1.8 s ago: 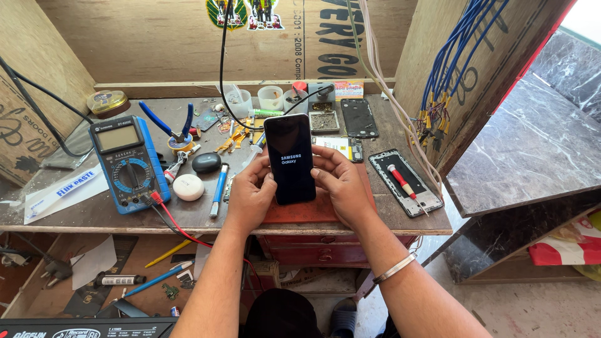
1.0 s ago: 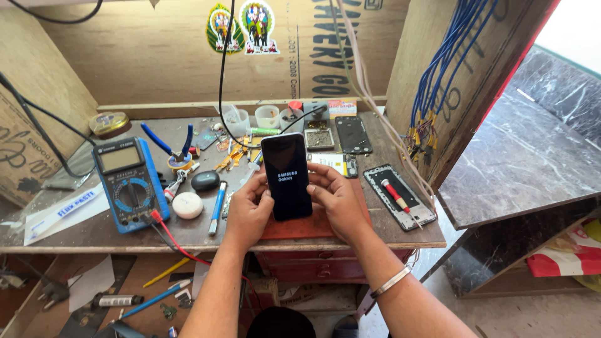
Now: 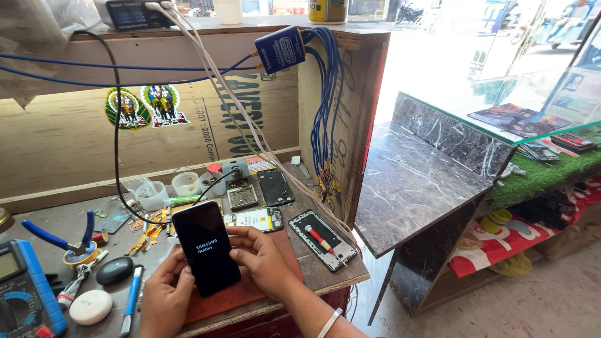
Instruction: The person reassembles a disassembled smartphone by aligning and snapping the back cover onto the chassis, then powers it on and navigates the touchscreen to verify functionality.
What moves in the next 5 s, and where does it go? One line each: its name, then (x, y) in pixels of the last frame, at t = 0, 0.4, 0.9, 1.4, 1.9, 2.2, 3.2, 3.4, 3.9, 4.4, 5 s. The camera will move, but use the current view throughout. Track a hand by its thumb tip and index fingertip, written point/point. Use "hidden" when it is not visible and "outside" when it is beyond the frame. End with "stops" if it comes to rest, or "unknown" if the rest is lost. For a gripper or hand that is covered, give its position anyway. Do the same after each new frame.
Samsung smartphone: (206, 248) (206, 248) (207, 248) (211, 246) (213, 246) (214, 246) (218, 244) (220, 243) (212, 240) (221, 236) (231, 225)
left hand: (191, 268)/(195, 249) (191, 268)/(194, 249) (191, 270)/(196, 249) (195, 268)/(202, 247) (198, 267)/(206, 248) (198, 266)/(205, 247) (199, 261)/(209, 245) (200, 259)/(210, 244) (195, 258)/(203, 242) (203, 258)/(202, 234) (229, 280)/(211, 238)
right hand: (232, 252)/(224, 231) (231, 251)/(224, 231) (233, 252)/(224, 231) (236, 252)/(228, 230) (237, 251)/(229, 229) (239, 251)/(231, 230) (242, 249)/(234, 228) (242, 249)/(235, 227) (227, 270)/(225, 229) (235, 260)/(228, 236) (246, 258)/(235, 227)

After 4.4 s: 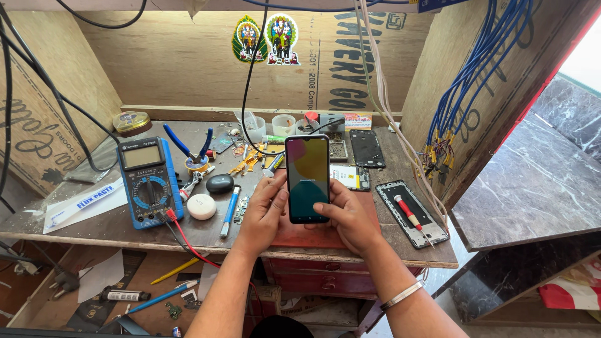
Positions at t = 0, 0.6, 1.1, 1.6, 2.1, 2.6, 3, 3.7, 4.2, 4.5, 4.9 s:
Samsung smartphone: (308, 179) (319, 172) (319, 173) (319, 173) (320, 173) (320, 173) (319, 172) stops
left hand: (289, 194)/(292, 172) (306, 220)/(299, 178) (305, 222)/(298, 179) (304, 222)/(298, 180) (304, 222)/(297, 182) (304, 221)/(298, 181) (304, 220)/(298, 179) (310, 226)/(298, 175) (316, 231)/(297, 174) (316, 232)/(297, 175) (309, 225)/(296, 172)
right hand: (316, 205)/(312, 182) (327, 206)/(321, 176) (325, 202)/(321, 177) (321, 197)/(318, 178) (340, 180)/(319, 176) (344, 178)/(320, 174) (342, 185)/(320, 175) (336, 184)/(316, 180) (324, 194)/(312, 181) (322, 196)/(312, 181) (332, 189)/(317, 181)

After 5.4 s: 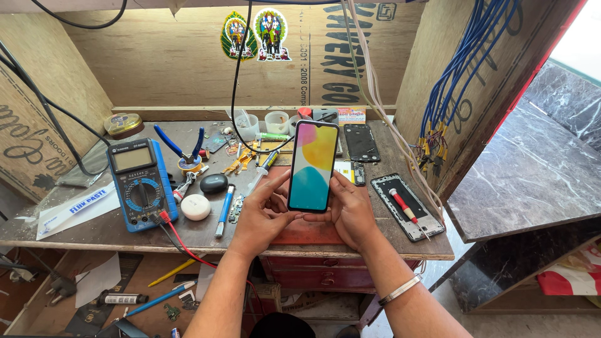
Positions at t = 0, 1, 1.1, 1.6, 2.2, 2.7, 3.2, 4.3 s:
right hand: (334, 178)/(317, 167) (316, 207)/(311, 173) (316, 208)/(311, 173) (325, 208)/(312, 173) (322, 210)/(312, 172) (322, 206)/(312, 173) (323, 195)/(314, 174) (321, 195)/(315, 175)

